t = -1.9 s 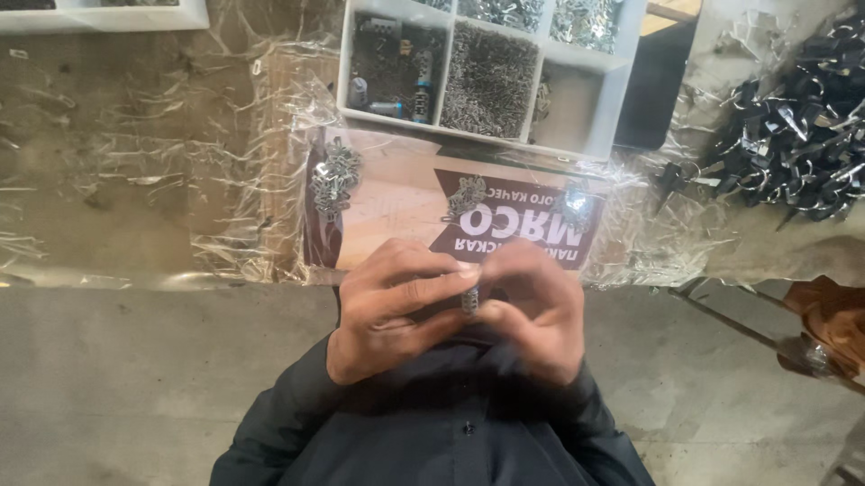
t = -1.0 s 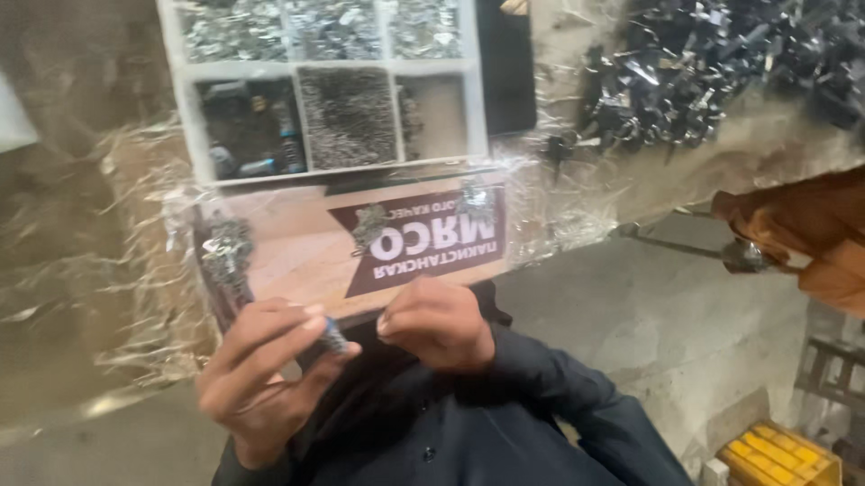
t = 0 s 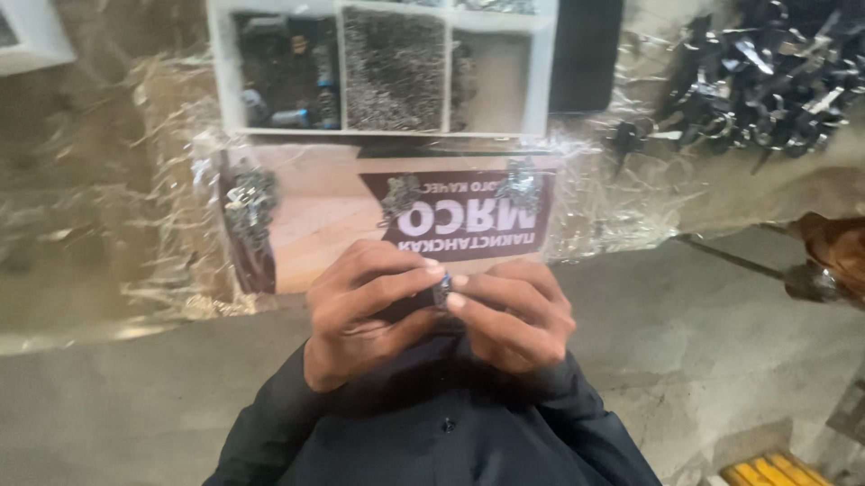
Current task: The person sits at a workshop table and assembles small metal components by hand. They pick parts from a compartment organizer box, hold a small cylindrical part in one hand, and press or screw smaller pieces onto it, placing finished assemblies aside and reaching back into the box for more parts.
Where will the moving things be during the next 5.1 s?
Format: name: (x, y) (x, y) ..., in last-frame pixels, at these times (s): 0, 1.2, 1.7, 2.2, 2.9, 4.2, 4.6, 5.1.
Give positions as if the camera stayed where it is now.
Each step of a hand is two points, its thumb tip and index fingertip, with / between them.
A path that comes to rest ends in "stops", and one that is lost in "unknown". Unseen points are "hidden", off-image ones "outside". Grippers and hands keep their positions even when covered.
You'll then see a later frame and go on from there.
metal lock cylinder with blue end: (442, 292) (463, 282) (482, 287) (478, 294) (380, 276) (410, 290) (421, 288) (436, 288)
left hand: (443, 306)/(432, 269) (467, 301)/(457, 263) (484, 308)/(480, 266) (475, 309)/(474, 270) (394, 297)/(365, 255) (423, 310)/(401, 268) (430, 310)/(412, 266) (443, 310)/(429, 266)
right hand: (464, 298)/(455, 294) (474, 276)/(522, 225) (521, 290)/(532, 284) (494, 296)/(495, 291) (436, 263)/(448, 229) (411, 279)/(427, 218) (416, 274)/(429, 214) (483, 292)/(485, 281)

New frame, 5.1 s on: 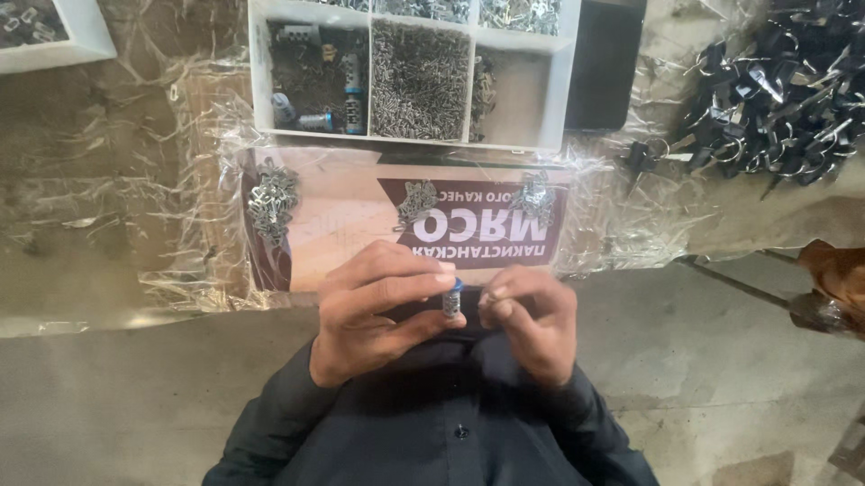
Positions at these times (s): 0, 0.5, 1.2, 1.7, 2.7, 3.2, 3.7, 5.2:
metal lock cylinder with blue end: (451, 298) (463, 306) (405, 281) (462, 302) (469, 308) (468, 304) (490, 285) (466, 264)
black-headed keys on a ring: (638, 158) (638, 158) (638, 158) (638, 158) (638, 158) (638, 158) (638, 158) (489, 268)
left hand: (457, 321)/(447, 277) (462, 326)/(458, 283) (418, 301)/(397, 261) (456, 321)/(448, 283) (471, 324)/(458, 282) (470, 318)/(460, 284) (458, 291)/(472, 272) (461, 278)/(452, 253)
right hand: (494, 304)/(497, 294) (474, 311)/(484, 308) (425, 278)/(431, 227) (491, 299)/(500, 293) (485, 320)/(490, 312) (489, 326)/(495, 274) (551, 235)/(560, 219) (491, 270)/(498, 252)

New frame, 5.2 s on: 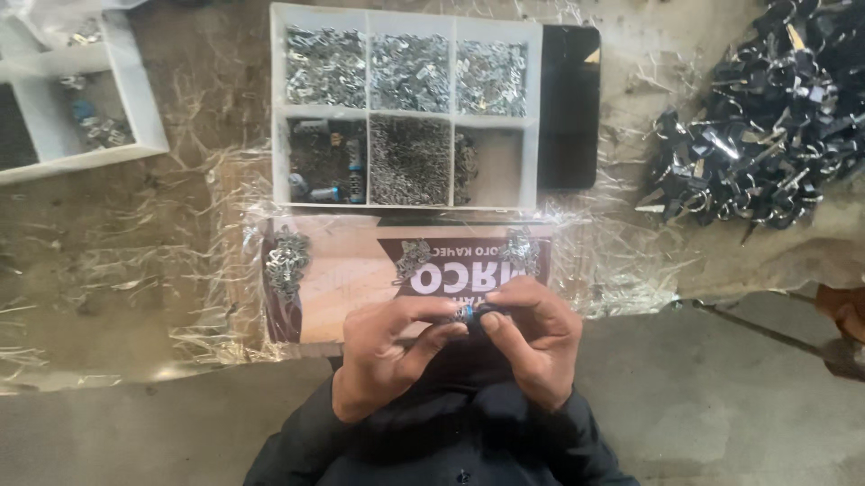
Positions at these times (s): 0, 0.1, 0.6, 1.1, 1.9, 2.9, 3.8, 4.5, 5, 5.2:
metal lock cylinder with blue end: (461, 313) (454, 313) (550, 145) outside stops
black-headed keys on a ring: (484, 317) (480, 320) (562, 125) outside stops
black-headed keys on a ring: hidden hidden hidden hidden hidden (521, 346) (623, 200) (607, 209) stops
left hand: (460, 327)/(450, 304) (456, 328)/(443, 294) (370, 298)/(344, 280) (370, 278)/(354, 260) (406, 286)/(396, 275) (477, 338)/(486, 330) (271, 250)/(261, 244) (319, 158)/(321, 119) (328, 153)/(343, 133) (343, 163)/(346, 142)
right hand: (490, 319)/(494, 302) (488, 320)/(492, 303) (553, 135)/(560, 95) (702, 87)/(749, 64) (681, 209)/(687, 194) (498, 349)/(502, 318) (604, 200)/(610, 189) (641, 211)/(646, 207) stops

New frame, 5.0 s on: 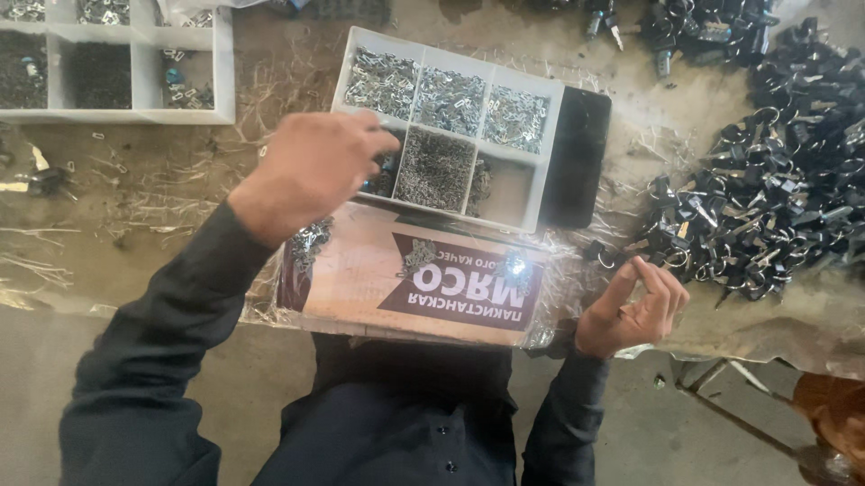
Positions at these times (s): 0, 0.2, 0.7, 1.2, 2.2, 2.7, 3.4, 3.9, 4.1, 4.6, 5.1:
metal lock cylinder with blue end: hidden hidden (386, 141) (431, 220) (403, 180) (429, 174) (433, 184) (425, 176) (429, 180) (436, 186) (423, 175)
left hand: (369, 162)/(385, 148) (379, 173)/(385, 156) (372, 154)/(381, 129) (431, 241)/(432, 195) (407, 202)/(398, 154) (433, 192)/(421, 147) (427, 201)/(428, 163) (424, 194)/(415, 154) (426, 194)/(419, 154) (412, 203)/(428, 161) (421, 194)/(408, 153)
right hand: (630, 263)/(635, 261) (630, 263)/(635, 259) (633, 282)/(641, 274) (441, 212)/(438, 192) (445, 181)/(445, 161) (458, 167)/(459, 163) (450, 182)/(452, 175) (448, 173)/(447, 168) (443, 183)/(441, 174) (440, 184)/(438, 173) (448, 185)/(442, 158)

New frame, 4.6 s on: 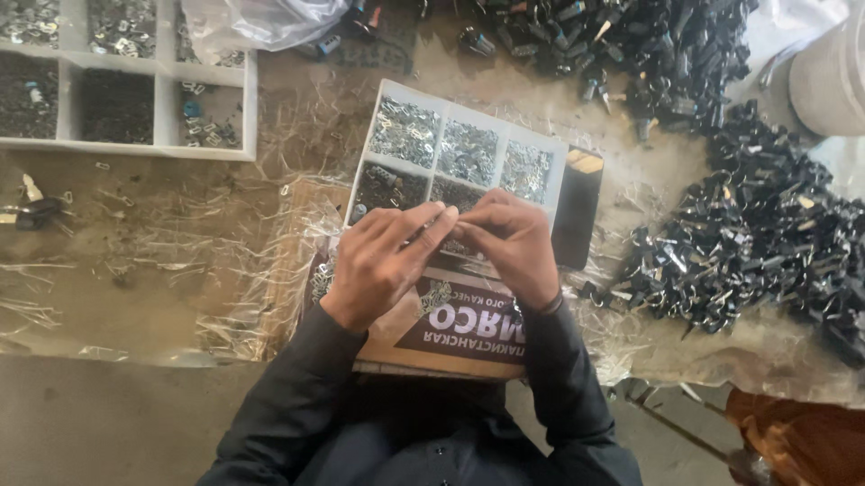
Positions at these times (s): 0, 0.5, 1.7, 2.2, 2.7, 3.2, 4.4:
left hand: (428, 243)/(451, 208) (441, 236)/(434, 200) (440, 236)/(443, 206) (448, 250)/(449, 213) (447, 246)/(449, 211) (443, 248)/(446, 215) (446, 240)/(432, 213)
right hand: (453, 224)/(451, 214) (462, 227)/(459, 202) (456, 235)/(454, 223) (471, 230)/(471, 228) (464, 239)/(464, 225) (457, 231)/(462, 216) (457, 229)/(455, 225)

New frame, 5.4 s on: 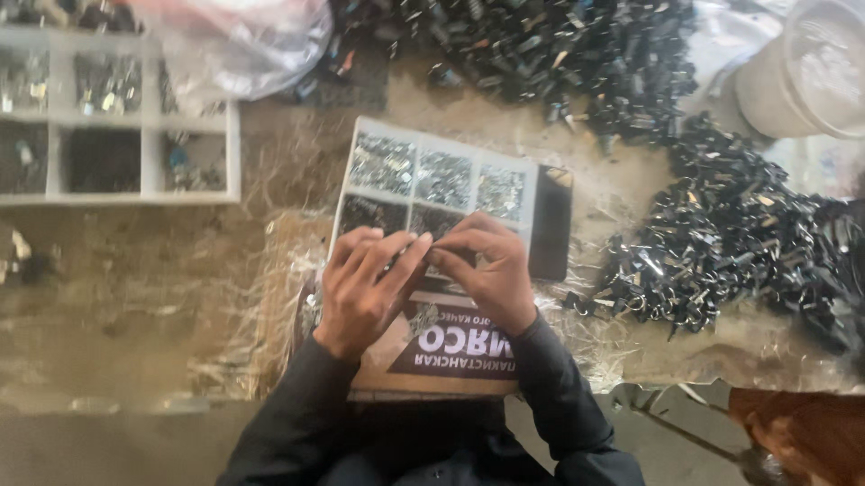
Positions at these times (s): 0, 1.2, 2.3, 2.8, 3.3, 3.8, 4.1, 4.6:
metal lock cylinder with blue end: (428, 254) (382, 252) (381, 369) (428, 392) (439, 403) (453, 415) (455, 410) (354, 388)
left hand: (416, 262)/(424, 237) (395, 268)/(372, 235) (391, 382)/(371, 355) (430, 409)/(424, 378) (440, 418)/(437, 386) (455, 431)/(446, 393) (458, 427)/(451, 393) (364, 406)/(343, 372)
right hand: (435, 256)/(436, 247) (588, 300)/(597, 282) (411, 393)/(437, 340) (433, 402)/(452, 362) (460, 431)/(454, 413) (464, 413)/(473, 407) (467, 409)/(461, 408) (369, 378)/(371, 344)

